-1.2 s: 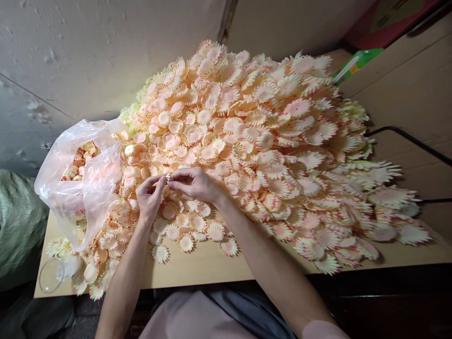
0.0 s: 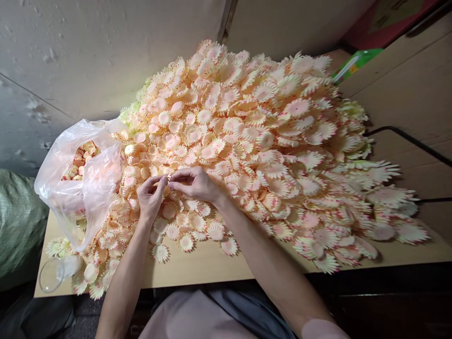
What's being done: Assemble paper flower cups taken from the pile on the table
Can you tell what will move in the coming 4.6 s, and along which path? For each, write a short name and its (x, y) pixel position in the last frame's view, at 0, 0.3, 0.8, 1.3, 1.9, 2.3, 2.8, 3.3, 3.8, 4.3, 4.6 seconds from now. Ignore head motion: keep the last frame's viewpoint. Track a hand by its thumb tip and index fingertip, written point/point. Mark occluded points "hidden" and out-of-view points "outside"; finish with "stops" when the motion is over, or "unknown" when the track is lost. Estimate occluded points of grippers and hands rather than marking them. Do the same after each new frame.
small stack of pink-tipped paper flower cups: (168, 178) (168, 178) (169, 178) (168, 179) (170, 181) (169, 182) (167, 180) (169, 179) (142, 180) (163, 185) (168, 179)
left hand: (166, 180)/(167, 178) (166, 179)/(167, 178) (167, 180)/(168, 179) (167, 180)/(167, 179) (168, 184)/(172, 179) (167, 183)/(168, 182) (165, 182)/(166, 181) (166, 181)/(167, 181) (147, 174)/(147, 178) (159, 177)/(159, 181) (163, 180)/(166, 178)
right hand: (168, 186)/(166, 183) (168, 186)/(167, 183) (169, 187)/(168, 184) (167, 187)/(168, 185) (169, 185)/(172, 185) (172, 186)/(175, 185) (167, 190)/(173, 183) (167, 183)/(171, 186) (180, 204)/(187, 204) (166, 189)/(165, 187) (166, 191)/(164, 186)

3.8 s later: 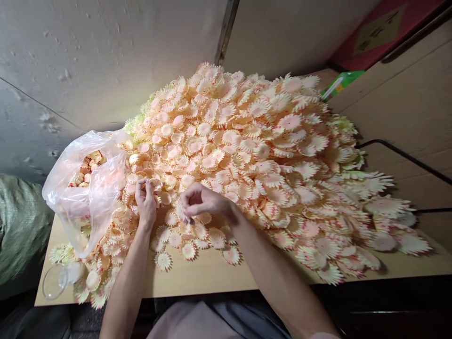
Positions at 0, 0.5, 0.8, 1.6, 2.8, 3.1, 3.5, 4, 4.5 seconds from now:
small stack of pink-tipped paper flower cups: (145, 187) (166, 193) (170, 186) stops
left hand: (151, 181)/(151, 186) (162, 185)/(162, 189) (166, 188)/(168, 186) (166, 187)/(167, 188) (168, 187)/(168, 188) stops
right hand: (183, 211)/(190, 212) (169, 196)/(168, 194) (169, 198)/(167, 194) (169, 193)/(166, 197) (169, 197)/(168, 194) stops

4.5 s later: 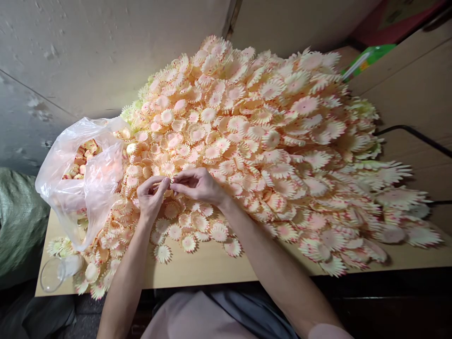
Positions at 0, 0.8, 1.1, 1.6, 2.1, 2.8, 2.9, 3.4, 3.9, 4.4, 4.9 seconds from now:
small stack of pink-tipped paper flower cups: (172, 180) (173, 180) (173, 181) (173, 182) (170, 183) (170, 181) (167, 183) (167, 181) (161, 177) (160, 185) (165, 177)
left hand: (168, 180)/(169, 182) (171, 182)/(170, 181) (171, 183)/(173, 184) (172, 185)/(174, 186) (165, 178)/(165, 184) (168, 181)/(168, 182) (164, 177)/(164, 181) (165, 179)/(164, 186) (151, 174)/(154, 182) (151, 177)/(155, 181) (162, 177)/(159, 171)
right hand: (171, 190)/(170, 187) (171, 188)/(174, 185) (172, 188)/(176, 186) (174, 187)/(176, 187) (181, 188)/(184, 189) (170, 185)/(175, 187) (170, 188)/(175, 190) (167, 187)/(172, 190) (173, 188)/(169, 180) (159, 198)/(163, 197) (179, 166)/(184, 165)

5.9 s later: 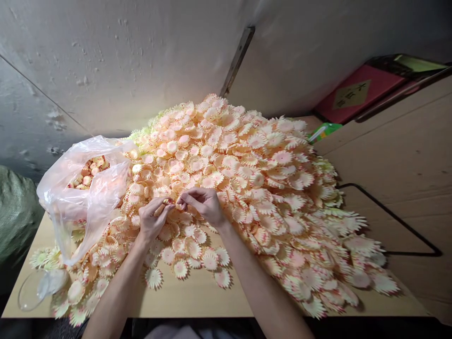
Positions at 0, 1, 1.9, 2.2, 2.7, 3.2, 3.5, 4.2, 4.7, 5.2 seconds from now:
left hand: (173, 207)/(173, 201) (172, 205)/(172, 199) (174, 208)/(173, 200) (174, 208)/(173, 200) (170, 206)/(165, 205) (174, 212)/(170, 208) (175, 211)/(171, 207) (177, 212)/(174, 209) (177, 214)/(174, 210) (178, 217)/(176, 212)
right hand: (183, 196)/(181, 202) (175, 208)/(176, 202) (178, 209)/(178, 204) (178, 210)/(178, 202) (185, 193)/(186, 192) (179, 207)/(181, 201) (180, 207)/(182, 201) (178, 209)/(181, 204) (178, 213)/(180, 207) (179, 215)/(180, 208)

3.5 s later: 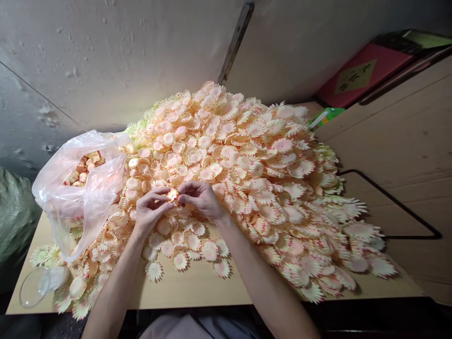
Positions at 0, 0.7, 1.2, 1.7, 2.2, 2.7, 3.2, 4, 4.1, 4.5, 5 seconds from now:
small stack of pink-tipped paper flower cups: (173, 195) (174, 197) (175, 199) (175, 201) (176, 202) (176, 201) (174, 200) (170, 200) (157, 192) (172, 195) (174, 199)
single pale paper flower cup: hidden hidden hidden hidden hidden hidden hidden (215, 229) (239, 232) hidden hidden
left hand: (173, 205)/(169, 201) (175, 206)/(171, 203) (175, 207)/(172, 204) (176, 211)/(174, 206) (174, 207)/(174, 207) (174, 206)/(173, 208) (172, 203)/(170, 206) (162, 194)/(164, 197) (153, 190)/(154, 193) (170, 200)/(169, 202) (173, 204)/(173, 204)
right hand: (178, 200)/(179, 195) (176, 202)/(178, 198) (176, 207)/(178, 201) (177, 209)/(178, 202) (178, 211)/(178, 205) (176, 213)/(177, 208) (175, 208)/(175, 208) (223, 223)/(221, 224) (235, 221)/(230, 223) (184, 194)/(185, 197) (177, 212)/(178, 199)

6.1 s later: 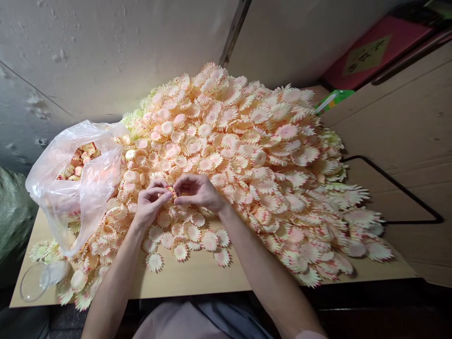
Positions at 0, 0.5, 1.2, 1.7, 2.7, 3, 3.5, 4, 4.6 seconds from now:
right hand: (176, 206)/(176, 191) (177, 200)/(176, 191) (176, 194)/(175, 187) (177, 191)/(177, 186) (177, 191)/(175, 187) (177, 191)/(175, 188) (176, 192)/(175, 188) (178, 190)/(176, 186) (176, 194)/(176, 189)

